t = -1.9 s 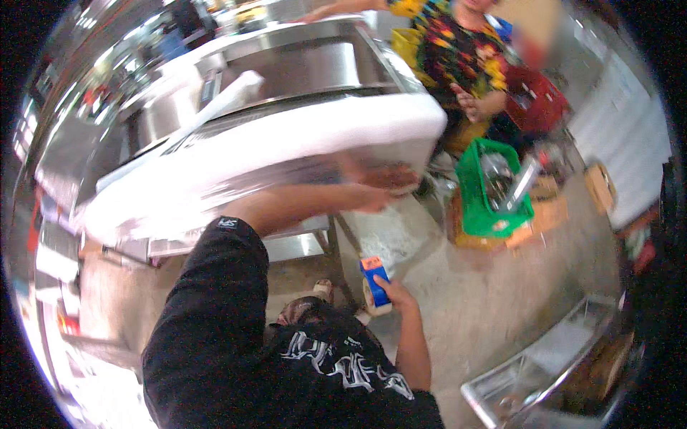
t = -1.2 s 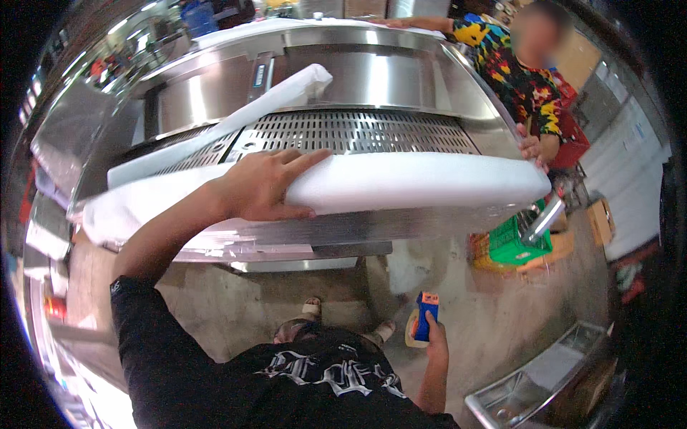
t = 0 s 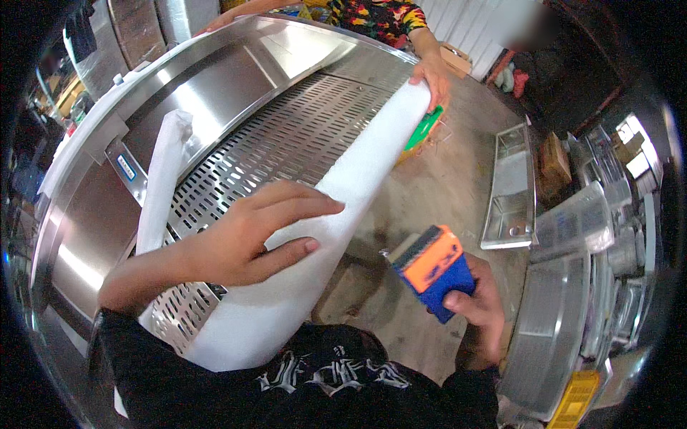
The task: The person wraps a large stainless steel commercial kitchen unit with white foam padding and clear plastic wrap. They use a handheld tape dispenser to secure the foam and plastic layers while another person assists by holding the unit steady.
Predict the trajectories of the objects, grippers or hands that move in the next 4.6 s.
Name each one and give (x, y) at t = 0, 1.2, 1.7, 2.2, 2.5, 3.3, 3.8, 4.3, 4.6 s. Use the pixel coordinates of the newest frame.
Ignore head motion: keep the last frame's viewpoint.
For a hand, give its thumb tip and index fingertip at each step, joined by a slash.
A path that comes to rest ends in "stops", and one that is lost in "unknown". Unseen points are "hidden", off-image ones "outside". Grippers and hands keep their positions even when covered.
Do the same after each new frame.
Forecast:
blue and orange tape dispenser: (435, 271) (392, 258) (371, 261) (366, 258) (364, 259) (341, 264) (349, 271) stops
left hand: (309, 246)/(336, 203) (266, 179)/(272, 190) (304, 223)/(302, 210) (308, 176)/(318, 201) (342, 192)/(322, 203) (321, 186)/(309, 203) (327, 188)/(312, 201) (327, 192)/(318, 187) (307, 287)/(310, 260)
right hand: (442, 300)/(432, 269) (399, 270)/(397, 262) (375, 264)/(369, 266) (370, 265)/(364, 265) (369, 263)/(363, 262) (342, 266)/(341, 273) (351, 269)/(344, 273) (353, 272)/(343, 272) (345, 273)/(348, 277)

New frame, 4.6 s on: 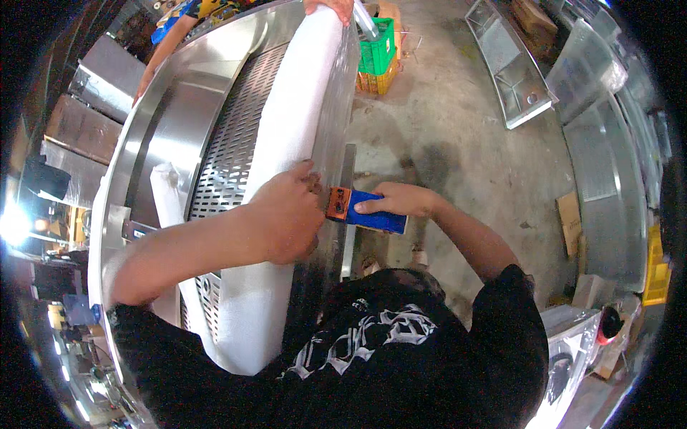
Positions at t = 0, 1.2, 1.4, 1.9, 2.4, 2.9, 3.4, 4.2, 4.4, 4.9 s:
blue and orange tape dispenser: (365, 210) (411, 241) (410, 254) (395, 289) (348, 385) (344, 387) (328, 406) (314, 417) (297, 410) (301, 408)
left hand: (312, 239)/(305, 213) (298, 264)/(265, 202) (265, 342)/(209, 310) (246, 386)/(218, 363) outside/(309, 406) (264, 415)/(268, 408) (213, 422)/(217, 418) (202, 405)/(204, 399) (201, 386)/(205, 383) (244, 375)/(253, 375)
right hand: (357, 209)/(370, 213) (412, 252)/(413, 245) (415, 258)/(411, 254) (401, 308)/(394, 286) (357, 415)/(346, 368) (351, 418)/(349, 363) outside/(330, 383) outside/(325, 408) outside/(319, 405) (301, 426)/(319, 403)

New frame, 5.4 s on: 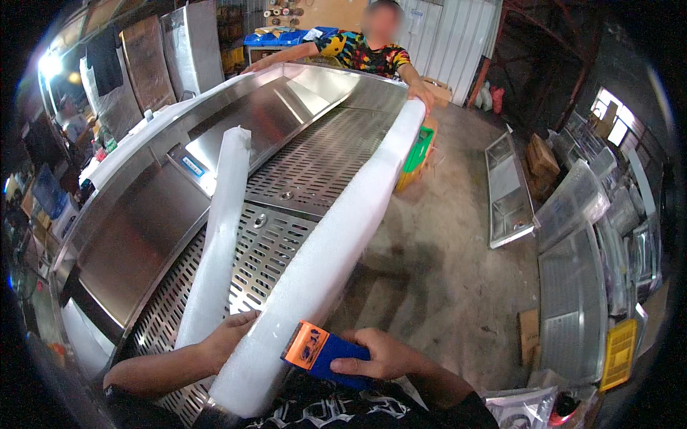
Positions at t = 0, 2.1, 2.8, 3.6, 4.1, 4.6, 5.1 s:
blue and orange tape dispenser: (326, 355) (326, 359) (354, 369) (353, 358) (363, 335) (351, 346) (387, 300)
long white foam strip: (218, 241) (218, 241) (218, 241) (218, 247) (211, 244) (154, 132) (164, 344)
left hand: (260, 319)/(271, 318) (268, 289)/(281, 314) (267, 290)/(274, 309) (250, 291)/(232, 249) (202, 282)/(189, 236) (107, 249)/(93, 188) outside/(89, 404)
right hand: (331, 367)/(333, 361) (327, 366)/(334, 364) (344, 374)/(369, 364) (340, 354)/(348, 356) (358, 328)/(361, 330) (346, 336)/(356, 340) (383, 292)/(382, 300)

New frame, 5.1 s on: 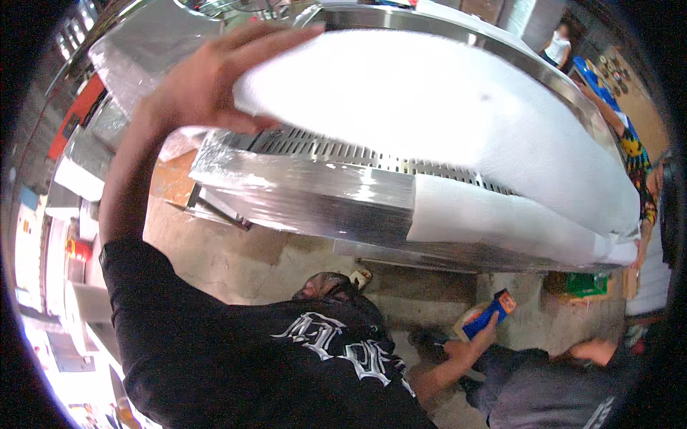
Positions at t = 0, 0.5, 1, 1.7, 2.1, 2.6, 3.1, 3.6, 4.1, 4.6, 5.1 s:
blue and orange tape dispenser: (485, 317) (535, 315) (528, 218) (535, 220) (542, 206) (538, 188) (550, 195) (540, 266) (196, 163) (200, 129) (208, 133)
long white foam strip: (451, 113) (436, 194) (343, 188) (378, 219) (389, 209) (409, 205) (348, 196) (265, 168) (175, 128) (186, 61) (188, 52)
left hand: (263, 118)/(313, 36) (258, 199)/(283, 150) (289, 207)/(315, 155) (249, 197)/(255, 149) (246, 195)/(245, 148) (244, 198)/(246, 148) (217, 197)/(203, 148) (230, 199)/(221, 156) (209, 192)/(219, 166) (220, 198)/(216, 169) (205, 189)/(209, 135)
right hand: (494, 310)/(481, 314) (539, 315)/(532, 314) (502, 223)/(545, 230) (497, 215)/(543, 245) (508, 201)/(549, 231) (501, 187)/(546, 211) (526, 194)/(576, 211) (498, 265)/(547, 282) (188, 134)/(212, 167) (207, 104)/(210, 133) (217, 111)/(222, 137)

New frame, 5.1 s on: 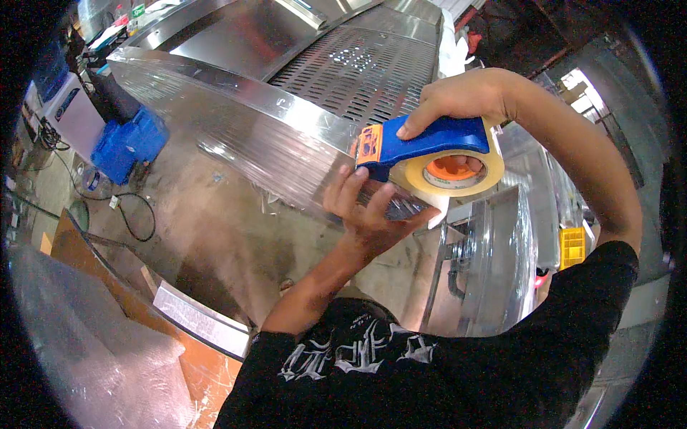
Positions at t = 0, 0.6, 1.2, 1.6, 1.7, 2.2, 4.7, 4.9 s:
blue and orange tape dispenser: (432, 156) (434, 153) (439, 153) (438, 153) (439, 152) (464, 157) hidden hidden
left hand: (433, 209)/(387, 185) (387, 184)/(344, 132) (389, 180)/(360, 140) (389, 182)/(362, 151) (387, 182)/(359, 150) (385, 186)/(355, 145) (322, 275)/(314, 275) (321, 276)/(313, 276)
right hand: (402, 139)/(417, 154) (412, 130)/(445, 138) (432, 117)/(453, 132) (431, 119)/(457, 148) (430, 119)/(456, 152) (461, 133)/(475, 151) (505, 181)/(510, 161) (503, 187)/(509, 166)

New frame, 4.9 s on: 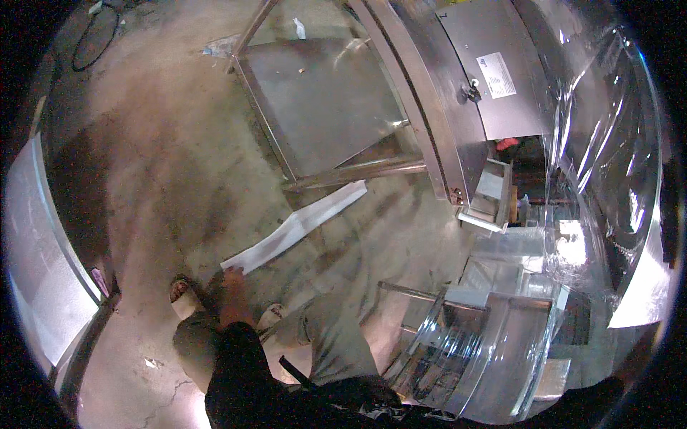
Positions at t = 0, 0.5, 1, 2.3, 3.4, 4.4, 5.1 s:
long white foam strip: (295, 226) (287, 205) (312, 225) (639, 208) (653, 176) (652, 164) (663, 181)
left hand: (245, 273)/(233, 265) (246, 254)/(242, 234) (262, 265)/(259, 258) unknown
right hand: (650, 301)/(654, 281) (656, 293)/(660, 270) (657, 287)/(662, 263) unknown

